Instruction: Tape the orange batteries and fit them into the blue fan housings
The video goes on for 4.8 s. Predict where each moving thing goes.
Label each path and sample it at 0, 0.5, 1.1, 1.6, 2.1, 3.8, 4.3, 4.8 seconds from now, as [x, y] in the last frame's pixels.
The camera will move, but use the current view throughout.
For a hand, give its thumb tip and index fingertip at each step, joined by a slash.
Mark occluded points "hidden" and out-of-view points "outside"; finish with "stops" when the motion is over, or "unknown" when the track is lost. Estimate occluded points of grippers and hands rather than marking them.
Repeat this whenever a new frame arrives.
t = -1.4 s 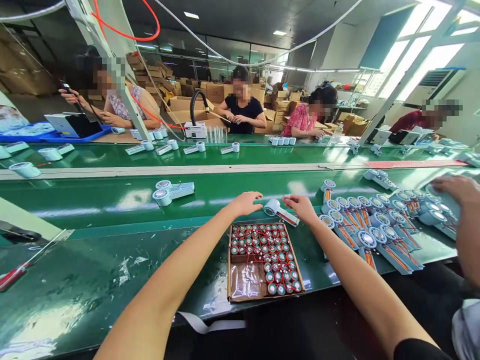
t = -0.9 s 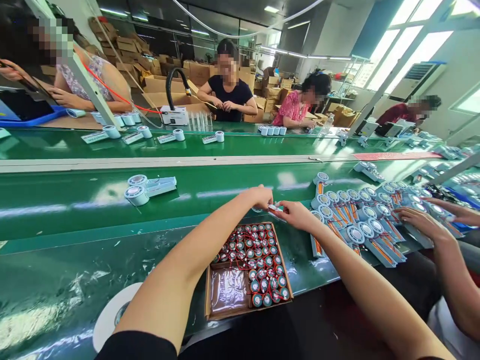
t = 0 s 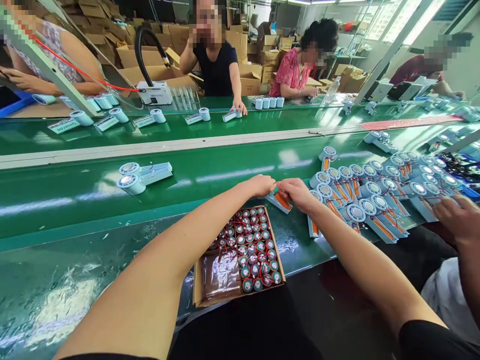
white tape roll: [106, 309] [106, 309] [106, 309] [111, 315] [115, 320] [125, 295] [134, 290] [134, 290]
light blue fan housing: [277, 199] [276, 197] [281, 201] [279, 192] [266, 168] [304, 163] stops
orange battery: [282, 200] [279, 194] hidden hidden hidden [313, 167] stops
left hand: [276, 190]/[271, 190] [277, 192]/[272, 188] [279, 195]/[275, 190] [255, 203]/[259, 192] [132, 340]/[137, 313] [154, 290]/[141, 278] [159, 288]/[144, 276] [160, 288]/[145, 276]
right hand: [276, 184]/[285, 197] [279, 200]/[274, 191] [279, 203]/[277, 198] [282, 208]/[284, 209] [251, 181]/[253, 175] unknown

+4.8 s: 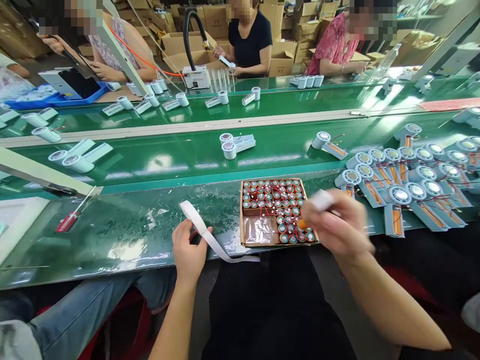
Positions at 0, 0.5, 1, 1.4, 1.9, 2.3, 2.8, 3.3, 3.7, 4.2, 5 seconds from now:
white tape roll: [194, 222] [233, 233] [265, 244] [281, 259] [187, 223] [187, 223] [187, 223] [187, 223] [187, 223] [196, 223] [209, 224]
light blue fan housing: [236, 147] [236, 147] [236, 147] [236, 147] [236, 147] [264, 143] [273, 151] [269, 155] [274, 155] [325, 151] [325, 151]
orange battery: [306, 220] [306, 222] [292, 244] [310, 230] [357, 213] [353, 222] [283, 151] [297, 151] [310, 152] [333, 153] [333, 153]
left hand: [209, 228]/[198, 218] [225, 247]/[234, 239] [246, 256]/[264, 250] [279, 281]/[287, 269] [219, 188]/[217, 180] [254, 156]/[258, 156] [271, 155]/[266, 152] [274, 150]/[269, 147] [265, 155]/[267, 147] unknown
right hand: [307, 209]/[300, 201] [299, 230]/[304, 204] [285, 249]/[277, 230] [319, 217]/[330, 200] [354, 214]/[362, 202] [353, 224]/[352, 209] [278, 156]/[277, 150] [270, 167]/[273, 160] [282, 164]/[283, 162] [285, 161]/[280, 162] [248, 213]/[248, 204]

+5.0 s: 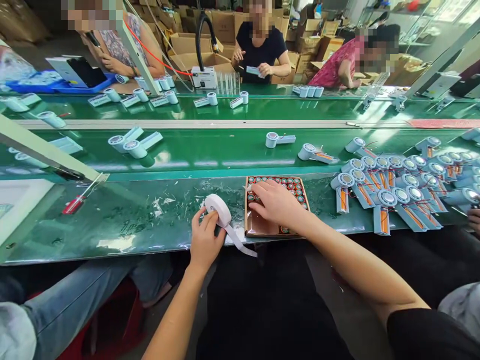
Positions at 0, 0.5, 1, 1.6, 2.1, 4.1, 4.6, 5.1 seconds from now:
white tape roll: [217, 210] [216, 211] [217, 212] [255, 240] [269, 241] hidden hidden hidden
orange battery: hidden hidden [257, 214] [294, 243] [299, 241] [323, 207] [368, 177] [333, 186]
left hand: [222, 224]/[221, 214] [221, 225]/[222, 213] [222, 226]/[222, 216] [234, 251]/[253, 247] [245, 251]/[265, 254] unknown
right hand: [251, 204]/[252, 195] [253, 208]/[252, 205] [253, 215]/[253, 211] [283, 248]/[294, 240] [290, 254]/[287, 226] [314, 221]/[317, 209] [362, 181]/[370, 174] [320, 194]/[325, 184]

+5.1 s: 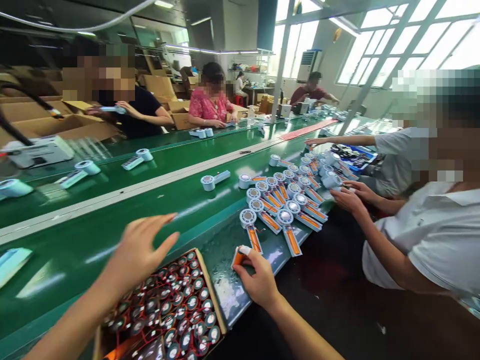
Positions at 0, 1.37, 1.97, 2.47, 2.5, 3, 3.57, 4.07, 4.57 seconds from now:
light blue fan housing: [214, 180] hidden [198, 223] [194, 214] [193, 213] [204, 216] stops
orange battery: [239, 258] [231, 254] [198, 227] [203, 216] [203, 216] [209, 204] stops
right hand: [235, 267]/[236, 252] [228, 262]/[233, 242] [205, 234]/[201, 227] [194, 231]/[198, 224] [195, 232]/[198, 224] [249, 319]/[239, 313] outside outside outside

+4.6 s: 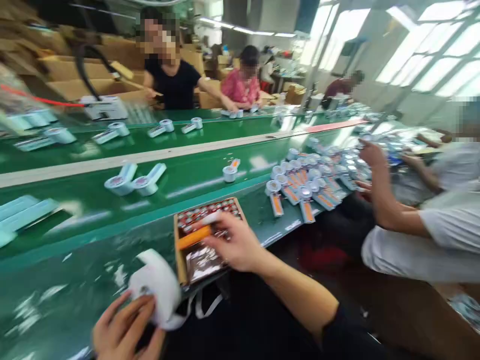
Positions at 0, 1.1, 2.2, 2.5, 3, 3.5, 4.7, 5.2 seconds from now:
white tape roll: hidden [126, 294] [106, 289] [100, 287] [100, 287] [100, 287] [132, 295] [158, 286]
light blue fan housing: [149, 181] [149, 181] [217, 182] [215, 182] [214, 187] [214, 190] [236, 178] [236, 178]
orange battery: [194, 237] [284, 216] [256, 180] [221, 181] hidden hidden [245, 177] [245, 177]
right hand: [204, 245]/[201, 232] [287, 217]/[294, 202] [255, 185]/[257, 172] [224, 184]/[219, 180] [225, 191]/[222, 188] [227, 194]/[230, 189] [189, 249]/[194, 247] [188, 239]/[190, 234]

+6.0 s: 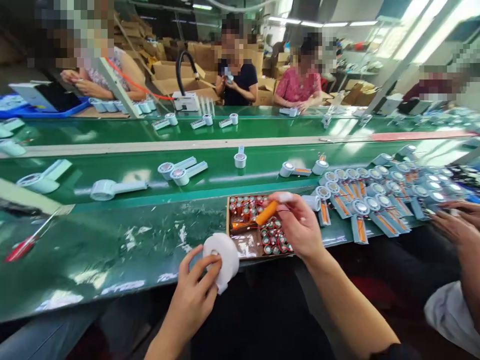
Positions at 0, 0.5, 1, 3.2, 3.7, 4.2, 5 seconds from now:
white tape roll: [221, 258] [241, 263] [261, 244] hidden [171, 264] stops
light blue fan housing: [240, 158] [240, 158] [240, 158] [265, 174] [270, 173] [275, 172] [271, 179]
orange battery: [266, 212] [270, 263] [286, 248] [302, 178] [291, 174] [284, 172] hidden
left hand: [210, 278]/[222, 267] [224, 276]/[240, 272] [239, 259]/[262, 259] [266, 182]/[265, 181] unknown
right hand: [279, 210]/[276, 203] [267, 255]/[254, 244] [284, 253]/[279, 237] [306, 179]/[306, 167] unknown

